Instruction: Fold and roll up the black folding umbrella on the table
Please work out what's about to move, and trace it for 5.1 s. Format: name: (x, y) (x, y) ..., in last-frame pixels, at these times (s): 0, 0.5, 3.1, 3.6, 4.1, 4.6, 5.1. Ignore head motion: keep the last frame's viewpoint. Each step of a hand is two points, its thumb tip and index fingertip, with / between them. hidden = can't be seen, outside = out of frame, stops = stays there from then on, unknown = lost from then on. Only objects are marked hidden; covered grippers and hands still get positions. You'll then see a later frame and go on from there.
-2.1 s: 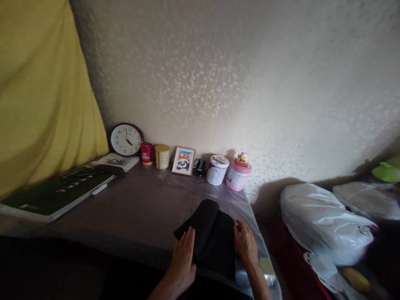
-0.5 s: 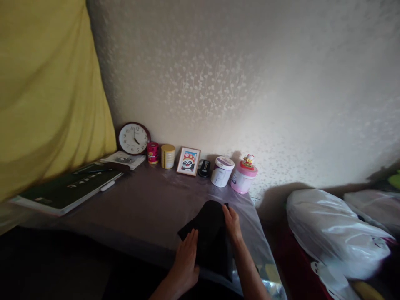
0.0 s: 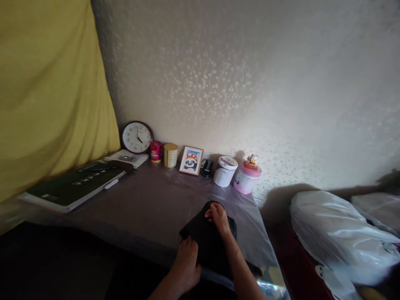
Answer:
black folding umbrella: (208, 237) (208, 234) (208, 231) (210, 234) (208, 233) (206, 231) (202, 229)
left hand: (194, 268)/(199, 237) (201, 263)/(209, 238) (188, 260)/(191, 225) unknown
right hand: (211, 204)/(209, 205) (202, 218)/(197, 218) unknown

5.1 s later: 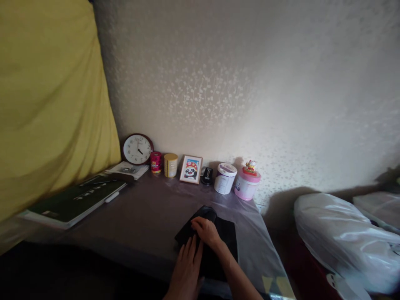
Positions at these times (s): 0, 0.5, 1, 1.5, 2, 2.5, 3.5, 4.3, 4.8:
left hand: (195, 274)/(203, 244) (190, 280)/(202, 244) (189, 277)/(201, 244) (184, 281)/(201, 243) (185, 284)/(198, 243) (185, 284)/(197, 243) (184, 277)/(189, 243) (187, 274)/(200, 241) (182, 276)/(195, 242)
right hand: (195, 222)/(190, 225) (204, 214)/(200, 214) (196, 227)/(194, 230) (223, 206)/(220, 210) (232, 233)/(231, 236) (226, 227)/(225, 232) (200, 214)/(197, 213) (196, 223)/(192, 227) (208, 206)/(206, 208)

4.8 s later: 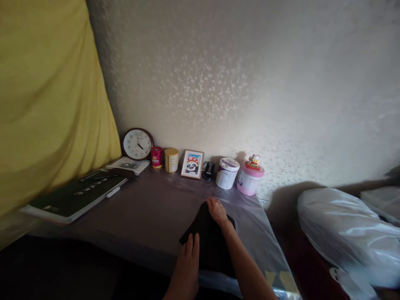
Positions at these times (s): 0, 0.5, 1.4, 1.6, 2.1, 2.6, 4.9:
left hand: (184, 270)/(196, 237) (184, 271)/(196, 236) (185, 274)/(195, 238) (185, 272)/(196, 240) (189, 265)/(188, 244) (191, 256)/(202, 237) (186, 266)/(195, 233)

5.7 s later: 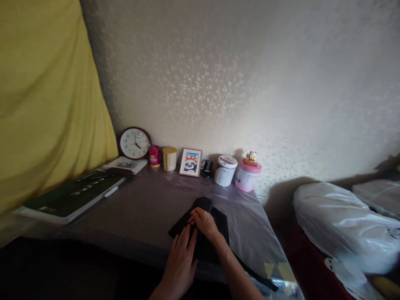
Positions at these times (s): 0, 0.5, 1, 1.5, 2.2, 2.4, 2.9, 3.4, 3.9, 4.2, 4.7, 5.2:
left hand: (188, 258)/(197, 229) (181, 263)/(191, 232) (182, 262)/(191, 230) (182, 261)/(191, 229) (183, 260)/(190, 229) (184, 260)/(191, 228) (182, 263)/(190, 229) (183, 260)/(187, 230) (185, 260)/(199, 233) (184, 259)/(199, 230) (179, 261)/(192, 227) (182, 261)/(191, 227)
right hand: (193, 211)/(189, 217) (193, 216)/(188, 218) (203, 198)/(198, 200) (205, 210)/(200, 206) (226, 220)/(224, 220) (221, 218)/(220, 220) (208, 209)/(209, 205) (197, 209)/(195, 208) (193, 215)/(188, 216) (194, 222)/(188, 221) (203, 199)/(199, 199) (228, 216)/(225, 221)

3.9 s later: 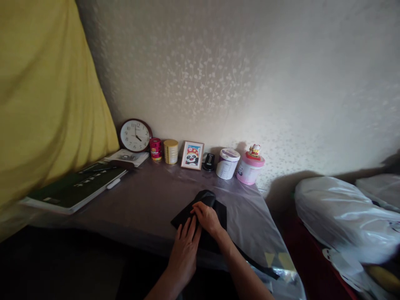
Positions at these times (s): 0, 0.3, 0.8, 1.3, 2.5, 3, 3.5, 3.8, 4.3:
left hand: (188, 250)/(201, 225) (187, 248)/(201, 221) (183, 251)/(195, 219) (185, 250)/(194, 219) (184, 250)/(193, 222) (186, 245)/(193, 217) (185, 246)/(193, 221) stops
right hand: (196, 207)/(191, 208) (197, 214)/(191, 213) (205, 192)/(201, 192) (231, 208)/(227, 214) (205, 203)/(207, 196) (199, 203)/(201, 198) (196, 210)/(193, 207) (199, 212)/(194, 207) (207, 192)/(204, 189)

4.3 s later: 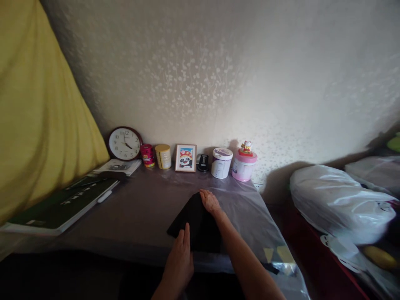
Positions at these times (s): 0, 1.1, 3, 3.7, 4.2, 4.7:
black folding umbrella: (196, 223) (197, 221) (197, 226) (209, 232) (209, 226) (215, 222)
right hand: (202, 193)/(199, 190) (209, 209)/(204, 205) (200, 204)/(208, 200) (213, 209)/(213, 206) (209, 210)/(219, 203) (220, 206)/(216, 204)

